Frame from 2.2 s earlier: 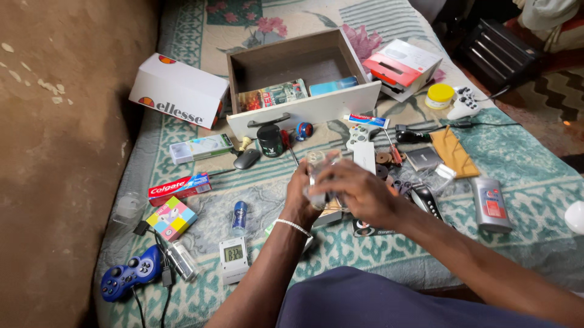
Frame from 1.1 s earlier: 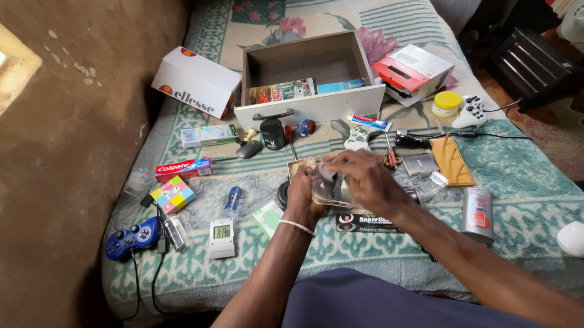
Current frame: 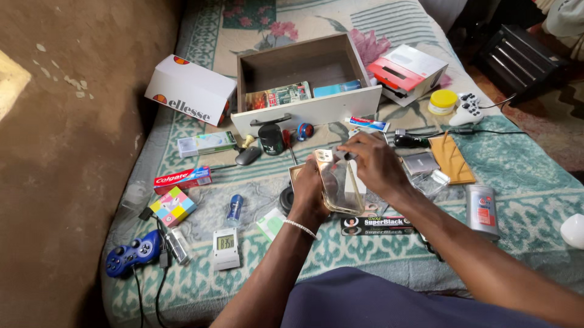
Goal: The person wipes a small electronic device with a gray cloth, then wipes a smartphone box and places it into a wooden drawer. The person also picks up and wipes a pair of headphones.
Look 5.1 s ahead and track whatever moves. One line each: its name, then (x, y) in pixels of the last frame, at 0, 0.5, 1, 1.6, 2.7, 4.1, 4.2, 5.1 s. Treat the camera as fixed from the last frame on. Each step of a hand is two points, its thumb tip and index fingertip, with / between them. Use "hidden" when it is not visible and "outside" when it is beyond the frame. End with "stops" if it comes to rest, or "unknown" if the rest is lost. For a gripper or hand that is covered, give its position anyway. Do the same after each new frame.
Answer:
clear phone case: (339, 182) (336, 182) (348, 183) (351, 192) (353, 197) (334, 164) (329, 159) (329, 150)
gray cloth: (348, 156) (339, 166) (343, 173) (341, 172) hidden (340, 168) (343, 168) (355, 164)
left hand: (316, 158)/(329, 156) (312, 151)/(328, 153) (317, 144)/(343, 161) (314, 151)/(339, 161) (335, 164)/(347, 172) (319, 150)/(329, 156) (313, 148)/(321, 152) (306, 143)/(327, 132)
right hand: (359, 155)/(339, 147) (359, 169)/(337, 155) (363, 180)/(339, 169) (364, 179)/(341, 164) (367, 184)/(345, 175) (358, 188)/(339, 171) (363, 186)/(341, 170) (372, 176)/(355, 159)

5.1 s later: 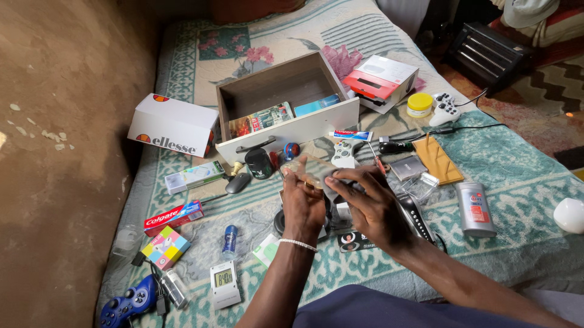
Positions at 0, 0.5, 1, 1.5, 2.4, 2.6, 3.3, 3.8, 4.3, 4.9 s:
clear phone case: (308, 173) (308, 170) (339, 191) (323, 187) (332, 191) (331, 191) (343, 204) (345, 215) (347, 223) (330, 215)
gray cloth: (332, 188) (344, 184) (341, 169) (360, 192) (330, 192) (327, 203) (370, 196) (374, 203) (379, 206) (362, 193)
left hand: (284, 169)/(303, 155) (283, 171)/(305, 156) (309, 168)/(330, 173) (292, 172)/(317, 160) (303, 178)/(331, 171) (303, 187)/(330, 182) (315, 186)/(333, 183) (317, 200)/(331, 201) (324, 204)/(332, 204) (302, 198)/(322, 189)
right hand: (350, 197)/(331, 183) (356, 188)/(337, 176) (354, 171)/(331, 162) (357, 171)/(349, 164) (344, 188)/(328, 180) (345, 201)/(323, 196) (365, 171)/(357, 173) (363, 183)/(358, 179) (370, 191)/(364, 184) (365, 182)/(355, 173)

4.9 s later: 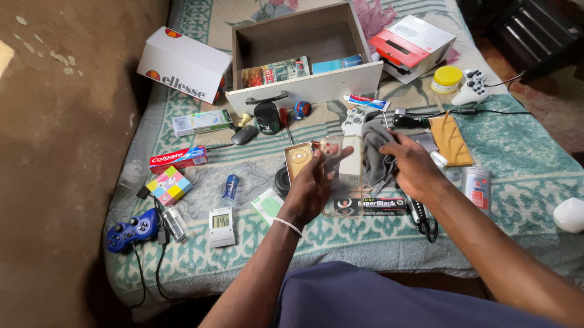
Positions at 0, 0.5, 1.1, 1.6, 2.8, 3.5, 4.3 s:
clear phone case: (341, 173) (331, 168) (345, 166) (358, 171) (360, 170) (347, 169) (354, 172)
gray cloth: (378, 158) (359, 167) (368, 162) (394, 159) (386, 139) (375, 149) (377, 151)
left hand: (316, 151)/(338, 146) (308, 146)/(326, 146) (324, 145)/(343, 147) (336, 144)/(352, 147) (355, 147)/(358, 138) (342, 145)/(348, 136) (344, 146)/(354, 139)
right hand: (383, 146)/(375, 136) (361, 137)/(357, 137) (362, 130)/(354, 130) (398, 124)/(395, 123) (367, 136)/(368, 128) (365, 131)/(364, 126) (363, 136)/(365, 128)

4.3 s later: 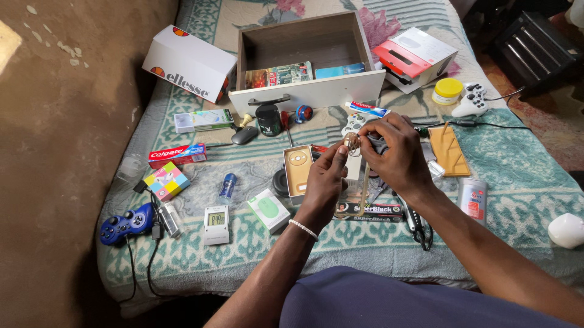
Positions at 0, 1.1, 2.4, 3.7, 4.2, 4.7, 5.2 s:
clear phone case: (353, 175) (352, 177) (356, 177) (353, 168) (352, 170) (367, 170) (363, 169)
gray cloth: (377, 155) (373, 150) (390, 159) (394, 145) (395, 150) (397, 160) (393, 160)
left hand: (345, 148)/(355, 143) (352, 150)/(355, 145) (344, 145)/(357, 143) (344, 143)/(353, 138) (344, 142)/(354, 138) (362, 142)/(373, 139) (357, 141)/(369, 135)
right hand: (364, 140)/(366, 132) (360, 142)/(367, 140) (396, 121)/(390, 123) (399, 124)/(395, 119) (395, 128)/(398, 127) (412, 130)/(403, 131) (406, 133)/(399, 133)

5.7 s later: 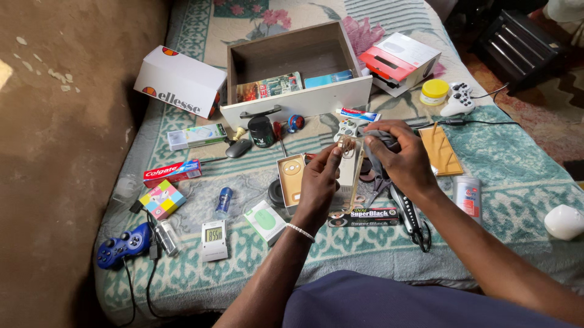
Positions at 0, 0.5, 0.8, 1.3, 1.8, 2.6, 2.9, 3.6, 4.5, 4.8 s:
clear phone case: (346, 175) (342, 177) (341, 180) (343, 187) (354, 188) (354, 192) (355, 194) (355, 184) (350, 181) (349, 182)
gray cloth: (380, 149) (366, 152) (365, 154) (354, 153) (365, 153) (366, 169) (364, 171) (392, 146) (378, 150) (377, 151)
left hand: (339, 149)/(350, 143) (337, 152)/(343, 147) (339, 153)/(344, 148) (340, 154)/(348, 148) (345, 164)/(354, 152) (348, 165)/(359, 158) (348, 164)/(359, 158) (338, 161)/(355, 145) stops
right hand: (370, 141)/(369, 134) (352, 147)/(350, 140) (352, 147)/(352, 140) (341, 154)/(342, 146) (359, 148)/(357, 142) (358, 163)/(354, 156) (360, 169)/(351, 158) (378, 144)/(379, 131) (363, 148)/(363, 139) (360, 146)/(361, 138)

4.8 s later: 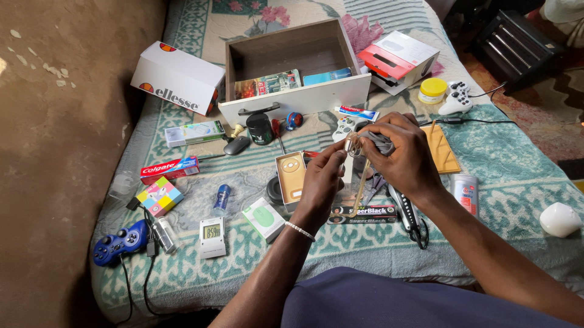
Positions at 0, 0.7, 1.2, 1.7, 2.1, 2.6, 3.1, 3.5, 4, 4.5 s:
clear phone case: (349, 177) (351, 179) (351, 179) (352, 180) (351, 184) (356, 185) (364, 190) (364, 195) (344, 182) (355, 189)
gray cloth: (379, 146) (379, 147) (381, 146) (379, 149) (368, 153) (377, 150) (384, 154) (377, 160) (399, 151) (385, 154)
left hand: (343, 153)/(352, 141) (344, 154)/(353, 144) (349, 152)/(358, 142) (348, 158)/(355, 148) (347, 157)/(353, 149) (358, 157)/(366, 149) (357, 160)/(368, 152) (358, 159)/(369, 151) (324, 151)/(345, 149) (337, 158)/(351, 167)
right hand: (362, 141)/(363, 133) (367, 143)/(368, 132) (369, 142)/(370, 134) (366, 145)/(368, 137) (364, 157)/(361, 144) (365, 141)/(366, 137) (375, 144)/(374, 137) (371, 151)/(366, 144) (417, 129)/(401, 126) (398, 137)/(386, 135)

